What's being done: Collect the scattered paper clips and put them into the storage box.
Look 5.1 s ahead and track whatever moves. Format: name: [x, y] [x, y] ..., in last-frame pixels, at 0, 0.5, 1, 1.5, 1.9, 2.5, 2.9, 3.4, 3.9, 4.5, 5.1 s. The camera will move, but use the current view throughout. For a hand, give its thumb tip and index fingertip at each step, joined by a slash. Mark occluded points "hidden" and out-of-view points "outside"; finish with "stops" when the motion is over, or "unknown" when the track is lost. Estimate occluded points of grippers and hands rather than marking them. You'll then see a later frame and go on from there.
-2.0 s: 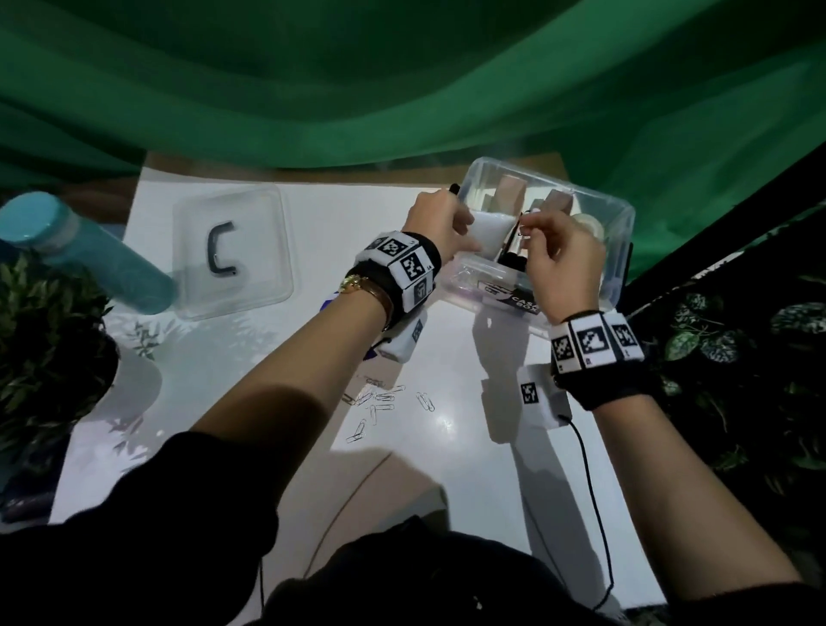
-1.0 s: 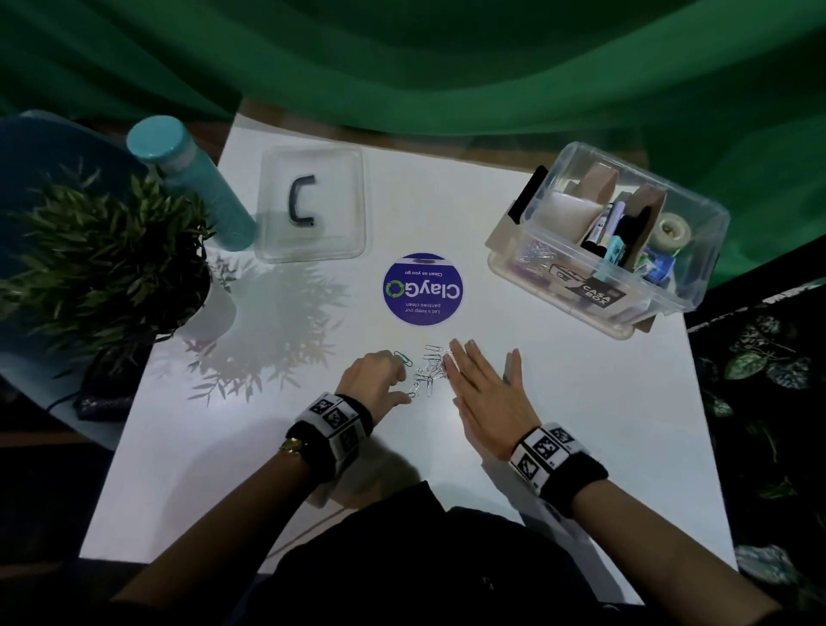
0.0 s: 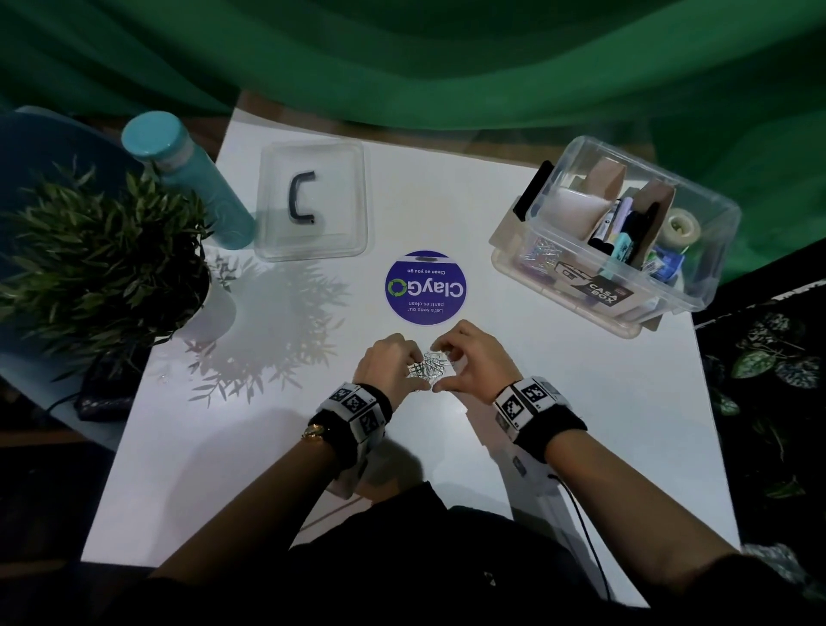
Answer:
bunch of silver paper clips: [434, 368] [429, 370] [436, 365] [584, 181] hidden hidden hidden hidden hidden hidden hidden
bunch of silver paper clips: [418, 369] [415, 373] [423, 366] [433, 329] [577, 193] hidden hidden hidden hidden hidden hidden
small pinch of silver paper clips: hidden hidden hidden hidden hidden hidden [426, 368] [430, 367] [417, 352] [484, 251] hidden
silver paper clips: hidden hidden hidden hidden hidden hidden [446, 367] [446, 367] [446, 367] [492, 371] [540, 337]
left hand: [431, 389]/[420, 365] [423, 385]/[414, 370] [417, 359]/[415, 360] [441, 324]/[437, 323] [579, 189]/[573, 188] [418, 351]/[416, 333] [430, 381]/[418, 360] [428, 361]/[423, 358] [407, 354]/[407, 358] [472, 254]/[474, 255] [562, 212]/[559, 215]
right hand: [432, 393]/[434, 352] [428, 377]/[432, 363] [444, 360]/[445, 358] [594, 182]/[593, 184] [597, 218]/[586, 206] [479, 375]/[477, 372] [452, 379]/[453, 374] [433, 381]/[439, 361] [434, 373]/[458, 352] [489, 370]/[484, 369] [545, 332]/[541, 339]

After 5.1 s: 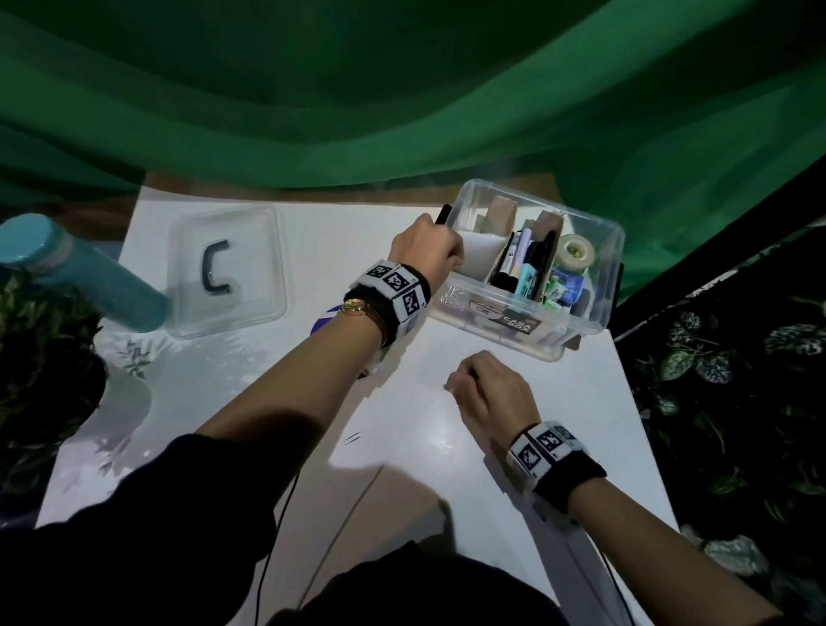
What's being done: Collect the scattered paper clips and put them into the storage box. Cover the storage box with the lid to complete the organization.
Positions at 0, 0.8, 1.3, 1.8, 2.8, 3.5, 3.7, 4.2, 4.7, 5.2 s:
clear plastic lid with black handle: [227, 268] [227, 268] [227, 268] [227, 268] [227, 268] [227, 268] [285, 311] [305, 327] [426, 242] [524, 250]
silver paper clips: [447, 387] [457, 422] [457, 422] [457, 422] [504, 294] hidden hidden hidden hidden hidden
left hand: [460, 255]/[459, 257] [360, 448]/[351, 432] [345, 466]/[340, 467] [376, 410]/[368, 414] [469, 252]/[455, 252] [298, 353]/[285, 306] [279, 365]/[279, 367] [168, 307]/[202, 337] [293, 204]/[306, 175] [447, 218]/[450, 213]
right hand: [464, 373]/[462, 380] [446, 408]/[467, 397] [453, 391]/[453, 396] [444, 400]/[455, 397] [514, 295]/[511, 297] [386, 269]/[383, 260] [347, 298]/[340, 282] [332, 268]/[358, 263] [517, 233]/[531, 188] [605, 259]/[621, 234]

